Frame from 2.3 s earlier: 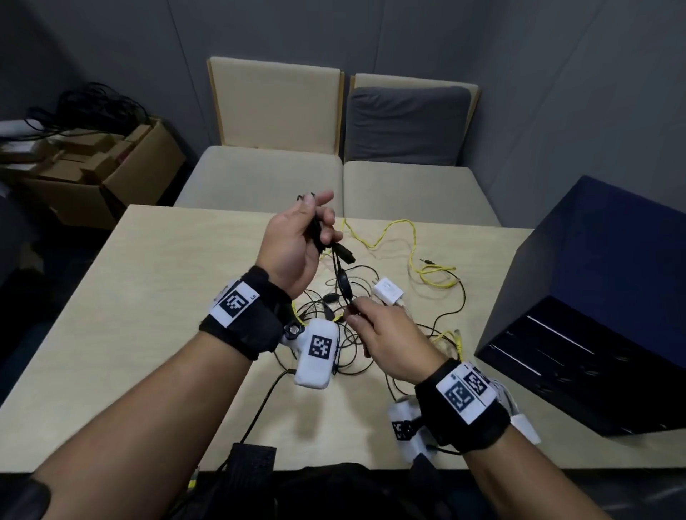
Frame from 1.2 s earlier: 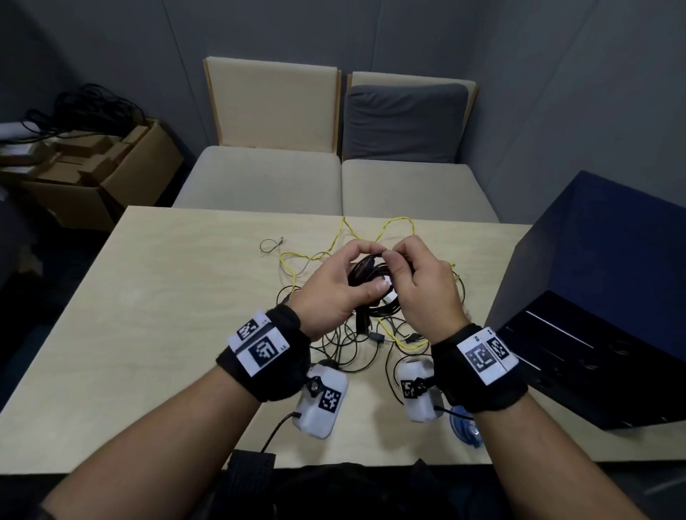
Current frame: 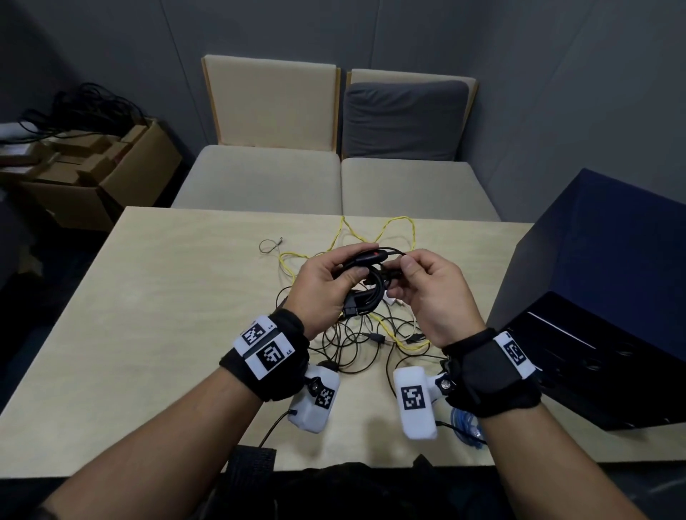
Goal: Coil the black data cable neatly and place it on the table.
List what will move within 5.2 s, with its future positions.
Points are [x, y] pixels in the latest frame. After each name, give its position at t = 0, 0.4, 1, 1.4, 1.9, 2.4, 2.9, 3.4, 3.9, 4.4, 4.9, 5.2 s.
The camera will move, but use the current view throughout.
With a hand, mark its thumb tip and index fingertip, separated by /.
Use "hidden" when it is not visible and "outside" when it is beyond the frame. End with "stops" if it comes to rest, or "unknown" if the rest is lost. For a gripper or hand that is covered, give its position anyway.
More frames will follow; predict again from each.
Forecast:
black data cable: [366, 285] [366, 283] [371, 285] [368, 281] [371, 284] [369, 286] [360, 294] [356, 286] [351, 278] [370, 277] [364, 290] [372, 283]
left hand: [366, 270]/[378, 244] [362, 265]/[375, 243] [364, 266]/[378, 242] [359, 260]/[373, 241] [366, 263]/[378, 234] [367, 267]/[378, 241] [368, 272]/[375, 251] [355, 278]/[366, 254] [346, 263]/[353, 245] [368, 268]/[375, 242] [360, 276]/[368, 261] [371, 275]/[380, 263]
right hand: [403, 259]/[390, 266] [398, 256]/[391, 262] [400, 261]/[396, 264] [396, 263]/[394, 262] [398, 262]/[400, 263] [388, 268]/[392, 260] [368, 302]/[350, 284] [368, 293]/[353, 277] [368, 295]/[360, 293] [374, 287]/[386, 286] [397, 317]/[394, 305] [366, 307]/[386, 301]

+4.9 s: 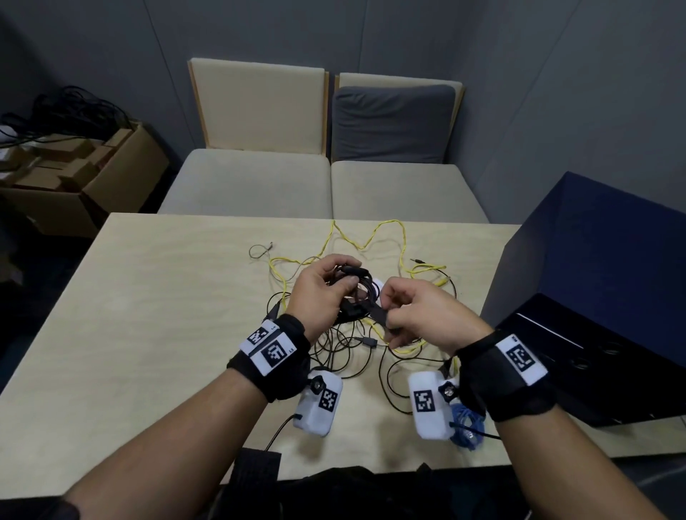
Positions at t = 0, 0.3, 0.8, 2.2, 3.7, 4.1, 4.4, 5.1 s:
black data cable: [356, 296] [363, 289] [359, 293] [363, 299] [417, 435] [417, 432] [415, 420] [416, 420]
black data cable with split ends: [388, 370] [388, 370] [388, 370] [388, 370] [388, 370] [388, 370] [365, 382] [360, 376]
left hand: [352, 281]/[359, 266] [362, 281]/[371, 269] [361, 278]/[368, 257] [349, 265]/[365, 260] [397, 404]/[408, 407] [375, 392]/[380, 389] [345, 366]/[345, 361] [321, 351]/[327, 352]
right hand: [389, 322]/[385, 310] [358, 312]/[378, 306] [374, 307]/[366, 303] [390, 278]/[386, 288] [426, 438]/[428, 446] [433, 441]/[438, 452] [425, 431]/[430, 434] [401, 386]/[401, 385]

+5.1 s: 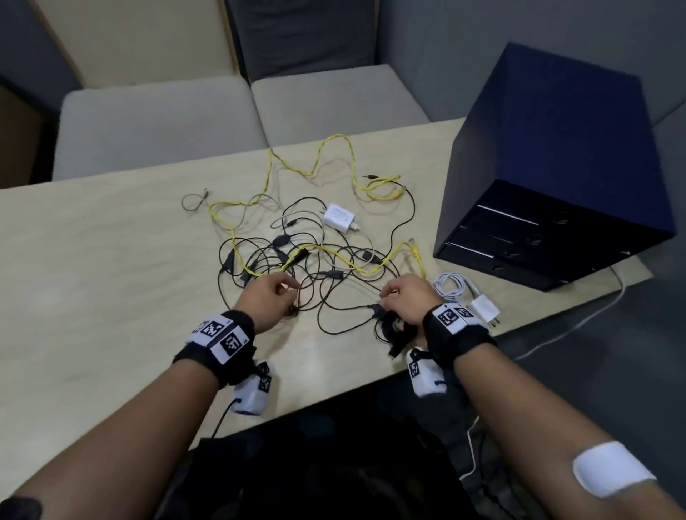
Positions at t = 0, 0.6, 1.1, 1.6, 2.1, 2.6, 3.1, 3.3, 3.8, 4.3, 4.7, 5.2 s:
black data cable with split ends: [338, 303] [327, 300] [345, 191] [371, 82] [314, 95] [380, 43] [442, 25] [422, 61] [315, 68] [378, 16] [197, 8] [170, 225]
left hand: [293, 290]/[300, 289] [288, 286]/[293, 283] [332, 255]/[311, 216] [334, 150]/[348, 173] outside [379, 232]/[380, 221] [394, 182]/[398, 209] [358, 38]/[378, 71] outside [341, 173]/[349, 198] [79, 79]/[120, 120] [40, 257]/[76, 255]
right hand: [380, 301]/[380, 301] [358, 310]/[350, 311] [354, 147]/[359, 143] outside [313, 112]/[325, 145] outside outside outside/[464, 25] [343, 40]/[355, 73] outside outside [150, 142]/[138, 152]

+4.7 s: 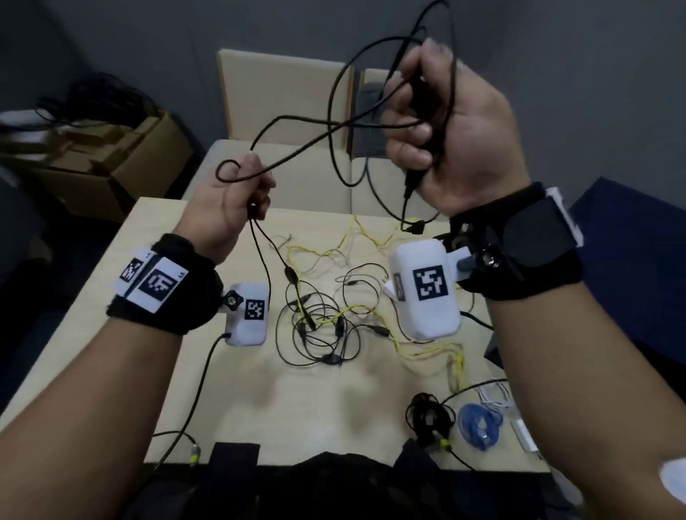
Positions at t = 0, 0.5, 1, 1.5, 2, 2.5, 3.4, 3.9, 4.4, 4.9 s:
black data cable with split ends: [343, 123] [250, 259] [292, 270] [314, 290] [374, 298] [389, 258] [311, 250] [284, 265] [306, 290] [311, 277]
left hand: [256, 154]/[269, 183] [169, 255]/[190, 261] [199, 297]/[210, 274] [321, 310]/[317, 327] [387, 255]/[391, 283] [347, 238]/[352, 267] [278, 195]/[292, 178] [259, 198]/[254, 181] [306, 258]/[319, 232] [293, 255]/[312, 245]
right hand: [419, 51]/[409, 75] [278, 198]/[267, 203] [328, 241]/[327, 237] [326, 264]/[338, 274] [382, 284]/[378, 275] [414, 261]/[419, 277] [329, 269]/[323, 284] [301, 312]/[307, 319] [319, 291]/[329, 301] [344, 276]/[353, 287]

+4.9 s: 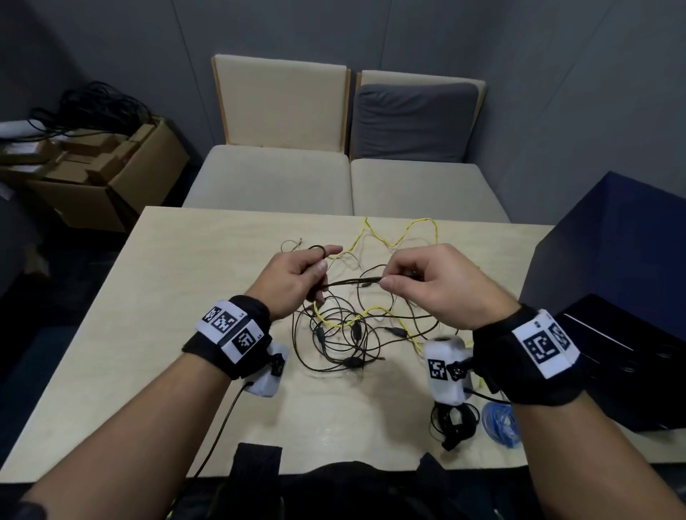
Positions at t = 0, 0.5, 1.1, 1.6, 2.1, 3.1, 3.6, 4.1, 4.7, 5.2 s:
black data cable with split ends: [343, 282] [354, 259] [334, 255] [336, 240] [332, 266] [356, 235] [313, 205] [285, 201] [360, 241] [355, 256]
left hand: [320, 261]/[339, 249] [342, 266]/[362, 283] [341, 242]/[355, 206] [328, 209]/[338, 179] [334, 237]/[336, 202] [344, 222]/[384, 214] [295, 163]/[310, 146] [283, 174]/[249, 143] [340, 234]/[334, 265] [343, 256]/[364, 270]
right hand: [380, 280]/[390, 291] [400, 205]/[407, 217] [385, 245]/[391, 265] [372, 278]/[373, 297] [355, 299]/[364, 311] [411, 203]/[421, 228] [391, 259]/[388, 274] [364, 311]/[372, 322] [410, 226]/[405, 229] [417, 213]/[428, 231]

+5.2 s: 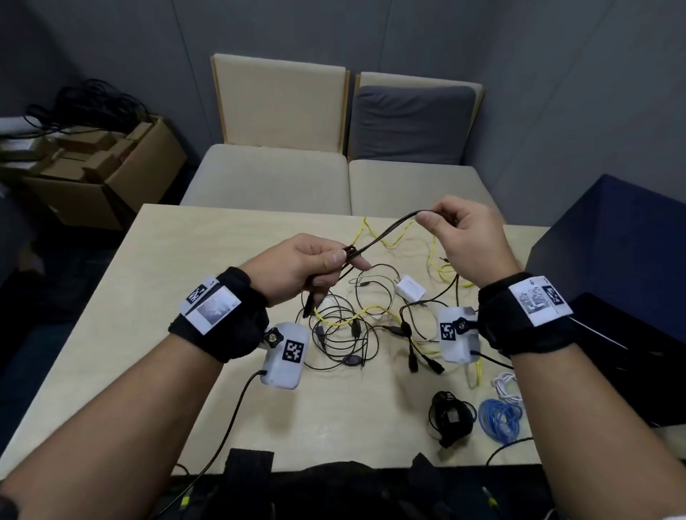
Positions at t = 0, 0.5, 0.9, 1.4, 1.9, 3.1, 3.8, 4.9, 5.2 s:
black data cable with split ends: [356, 253] [364, 264] [317, 217] [280, 202] [331, 256] [329, 231] [363, 262] [370, 265] [369, 268]
left hand: [345, 252]/[365, 266] [363, 272]/[388, 263] [302, 186]/[320, 169] [274, 180]/[247, 155] [323, 256]/[330, 248] [332, 209]/[327, 186] [352, 249]/[357, 273] [341, 228]/[360, 256] [342, 232]/[350, 260]
right hand: [418, 211]/[428, 229] [421, 217]/[425, 233] [384, 278]/[385, 293] [380, 295]/[393, 311] [420, 230]/[420, 234] [350, 286]/[359, 304] [379, 255]/[378, 254] [368, 250]/[383, 270] [381, 259]/[377, 264]

